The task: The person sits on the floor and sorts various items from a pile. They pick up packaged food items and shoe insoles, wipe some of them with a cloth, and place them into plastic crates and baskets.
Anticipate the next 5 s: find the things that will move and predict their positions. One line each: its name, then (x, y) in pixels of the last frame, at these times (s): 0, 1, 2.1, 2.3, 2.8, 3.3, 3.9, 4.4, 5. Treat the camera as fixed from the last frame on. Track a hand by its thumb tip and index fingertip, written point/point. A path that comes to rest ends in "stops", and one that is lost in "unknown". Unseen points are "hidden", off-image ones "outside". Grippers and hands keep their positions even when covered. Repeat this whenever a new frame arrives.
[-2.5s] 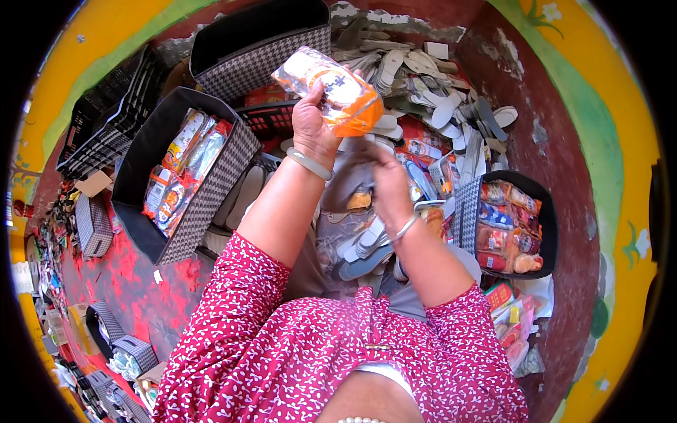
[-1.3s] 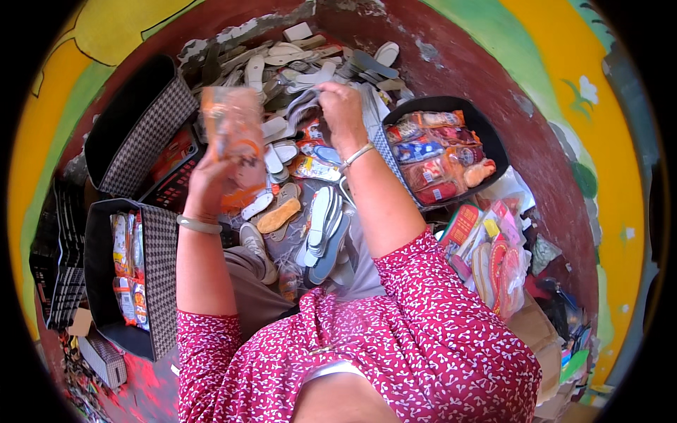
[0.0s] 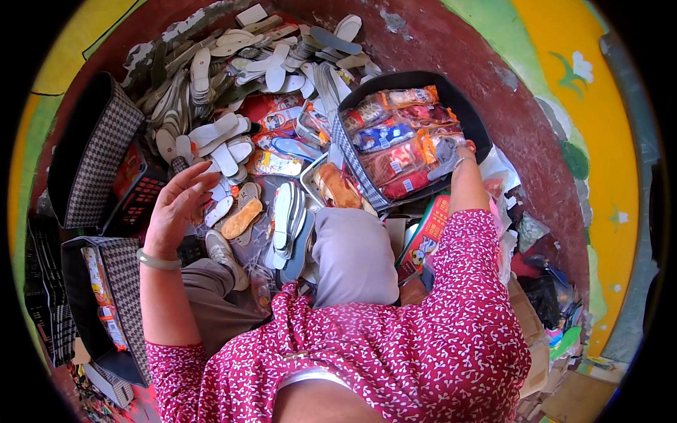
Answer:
gray wiping cloth: (445, 157) (425, 126) (338, 150) (336, 147) (313, 150) (270, 187) (264, 167) (301, 157) (312, 140)
stack of white insoles with gray edges: (286, 217) (286, 217) (293, 214) (289, 208) (244, 187) (236, 101) (252, 109) (264, 139) (280, 121)
left hand: (199, 185)/(208, 165) (198, 176)/(205, 167) (295, 246)/(274, 223) (289, 236)/(281, 221) (244, 208)/(249, 199) (245, 175)/(242, 138) (238, 195)/(221, 142) (221, 204)/(228, 159) (239, 184)/(235, 175)
right hand: (461, 139)/(461, 144) (418, 94)/(416, 97) (348, 104)/(329, 101) (343, 102)/(324, 99) (317, 109)/(302, 110) (239, 158)/(238, 127) (262, 114)/(245, 109) (281, 113)/(276, 107) (302, 94)/(301, 85)

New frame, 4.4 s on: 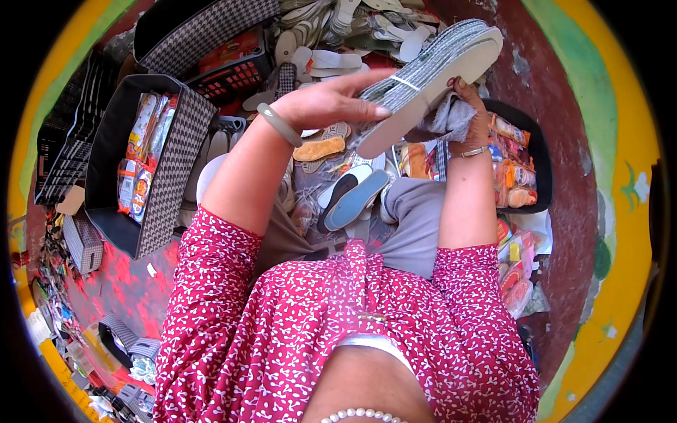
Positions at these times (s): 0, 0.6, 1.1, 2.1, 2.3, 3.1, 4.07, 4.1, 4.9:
gray wiping cloth: (450, 118) (454, 113) (444, 110) (432, 108) (427, 105) (456, 102) (467, 124) (467, 119) (398, 90)
stack of white insoles with gray edges: (431, 87) (444, 83) (439, 77) (430, 74) (425, 67) (463, 59) (480, 78) (485, 67) (369, 64)
left hand: (384, 108)/(397, 81) (397, 105)/(393, 97) (392, 106)/(398, 87) (390, 102)/(392, 88) (393, 102)/(392, 90) (380, 68)/(376, 32) (367, 99)/(373, 90) (372, 109)/(375, 96) (125, 218)/(139, 214)
right hand: (456, 78)/(450, 72) (470, 76)/(467, 70) (454, 75)/(451, 64) (442, 74)/(437, 70) (437, 70)/(434, 68) (490, 80)/(479, 65) (500, 86)/(485, 73) (505, 85)/(489, 73) (410, 54)/(401, 58)

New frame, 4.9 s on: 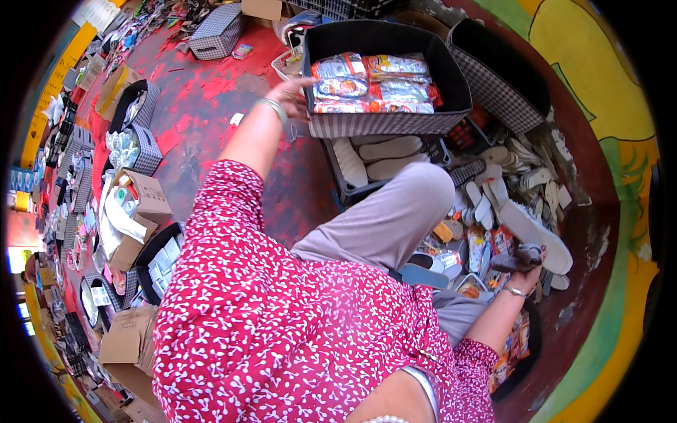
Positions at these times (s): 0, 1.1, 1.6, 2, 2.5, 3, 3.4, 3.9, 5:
gray wiping cloth: (518, 258) (501, 254) (493, 252) (494, 255) (489, 254) (485, 252) (486, 258) (481, 260) (480, 261)
stack of white insoles with gray edges: (534, 235) (514, 229) (505, 227) (504, 230) (497, 228) (492, 226) (491, 234) (487, 238) (484, 238)
houndstooth fabric basket with packets: (383, 82) (379, 78) (379, 77) (360, 85) (300, 92) (225, 85) (243, 124) (260, 133) (277, 146)
left hand: (315, 79)/(316, 91) (379, 122)/(381, 109) (375, 104)/(374, 104) (329, 100)/(324, 96) (257, 72)/(254, 65) (198, 82)/(200, 83) (252, 125)/(252, 128) (275, 159)/(276, 148) (305, 170)/(306, 173)
right hand: (544, 250)/(538, 247) (527, 242)/(522, 235) (519, 237)/(517, 230) (519, 239)/(514, 233) (512, 235)/(508, 231) (507, 231)/(503, 227) (504, 238)/(502, 236) (500, 240)/(499, 238) (499, 239)/(498, 236)

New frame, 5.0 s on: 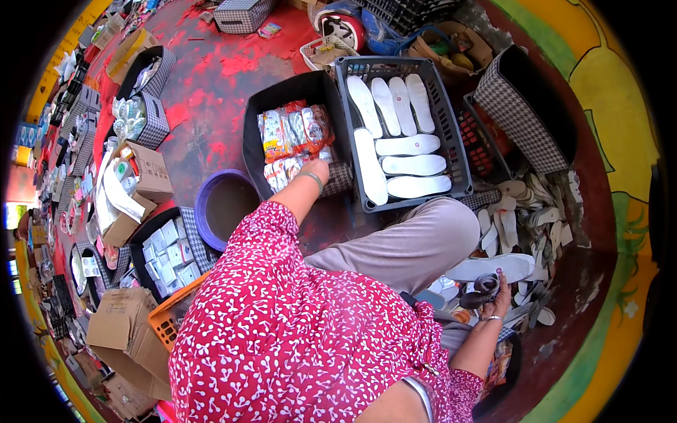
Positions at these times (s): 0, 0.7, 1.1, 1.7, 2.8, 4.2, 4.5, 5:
gray wiping cloth: (481, 290) (517, 294) (528, 300) (491, 305) (501, 314) (507, 360) (561, 295) (546, 297)
stack of white insoles with gray edges: (490, 269) (526, 274) (554, 290) (562, 275) (563, 297) (544, 356) stops
white insole pair with gray edge: hidden hidden hidden hidden (536, 256) (531, 279) (534, 276) (532, 306)
left hand: (322, 169)/(323, 171) (432, 139)/(435, 137) (558, 253)/(551, 270) (548, 261)/(545, 252) (536, 260)/(536, 265) (542, 274)/(543, 282) (532, 291)/(541, 276) (510, 300)/(538, 299)
right hand: (504, 273)/(503, 269) (536, 283)/(530, 267) (551, 283)/(546, 266) (513, 279)/(515, 266) (525, 293)/(520, 277) (530, 357)/(522, 354) (556, 307)/(567, 298) (555, 303)/(554, 295)

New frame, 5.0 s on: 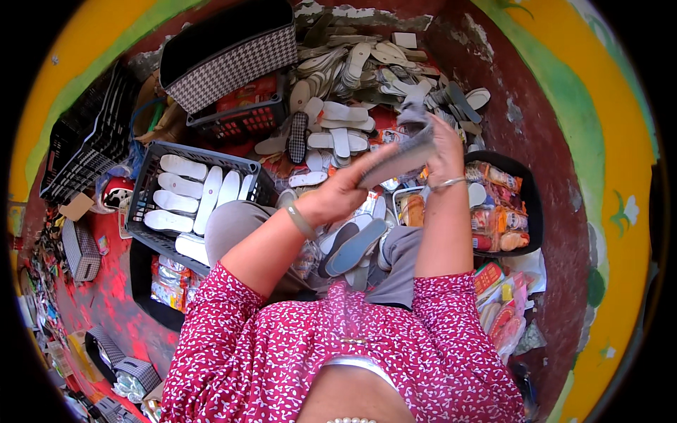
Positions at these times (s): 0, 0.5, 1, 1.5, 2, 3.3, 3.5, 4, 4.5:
gray wiping cloth: (415, 122) (374, 101) (382, 105) (310, 167) (359, 133) (303, 195) (345, 140) (396, 115) (317, 163)
white insole pair with gray edge: (398, 161) (349, 156) (349, 158) (288, 126) (340, 159) (315, 125) (348, 168) (361, 154) (295, 125)
left hand: (367, 193)/(392, 148) (345, 134)/(357, 137) (342, 131)/(359, 140) (272, 111)/(296, 109) (346, 133)/(359, 135) (309, 115)/(325, 117) (347, 137)/(362, 139) (359, 141)/(360, 130) (284, 115)/(296, 110)
right hand: (429, 111)/(419, 107) (376, 113)/(373, 95) (390, 115)/(388, 94) (331, 187)/(318, 172) (377, 144)/(369, 123) (326, 208)/(308, 201) (366, 151)/(356, 136) (411, 126)/(407, 110) (343, 178)/(327, 169)

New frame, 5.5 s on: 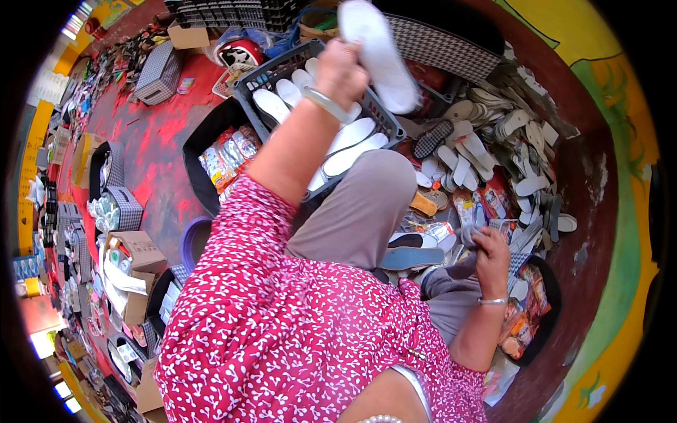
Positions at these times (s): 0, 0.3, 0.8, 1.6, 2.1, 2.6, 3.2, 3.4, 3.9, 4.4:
gray wiping cloth: (470, 243) (467, 244) (451, 232) (446, 223) (443, 225) (484, 235) (497, 305) (493, 283) (504, 313) (514, 280)
white insole pair with gray edge: (378, 55) (257, 66) (297, 86) (322, 79) (327, 77) (336, 84) stops
white insole pair with gray edge: hidden hidden hidden hidden hidden hidden hidden hidden (512, 284) (556, 218)
left hand: (359, 37)/(361, 32) (244, 63)/(243, 58) (283, 88)/(284, 85) (316, 85)/(308, 83) (335, 96)/(330, 81) (331, 85)/(330, 81) (526, 157)/(532, 155) (519, 214)/(519, 213) (509, 221)/(508, 217) (543, 192)/(542, 198)
right hand: (482, 246)/(477, 237) (481, 247)/(476, 237) (464, 237)/(458, 227) (458, 231)/(450, 219) (456, 234)/(448, 223) (502, 240)/(496, 229) (515, 283)/(511, 290) (508, 266)/(510, 277) (519, 297)/(512, 297) (532, 252)/(539, 243)

